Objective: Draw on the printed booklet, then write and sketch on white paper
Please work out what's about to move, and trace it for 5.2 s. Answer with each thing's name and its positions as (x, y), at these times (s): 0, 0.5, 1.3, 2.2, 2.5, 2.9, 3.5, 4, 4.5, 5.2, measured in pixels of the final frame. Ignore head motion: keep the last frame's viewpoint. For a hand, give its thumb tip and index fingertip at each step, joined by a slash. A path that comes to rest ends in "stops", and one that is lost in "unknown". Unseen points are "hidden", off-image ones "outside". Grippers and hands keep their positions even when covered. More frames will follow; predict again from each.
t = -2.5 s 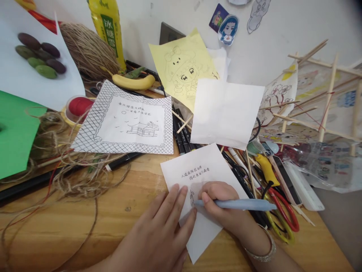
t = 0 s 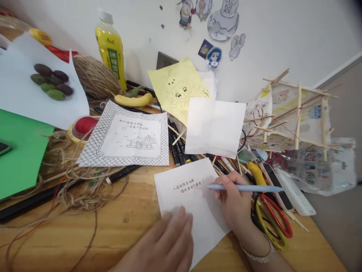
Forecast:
light blue pen: (245, 188) (232, 206) (225, 208) (226, 210) (225, 209) (224, 208) (226, 208) (225, 211) stops
right hand: (221, 176)/(226, 193) (203, 195)/(205, 194) (197, 195)/(202, 212) (198, 197)/(200, 213) (199, 198)/(202, 215) (198, 199)/(204, 216) (198, 199)/(200, 216) (197, 200)/(198, 215) (198, 199)/(198, 212) (196, 201)/(198, 216)

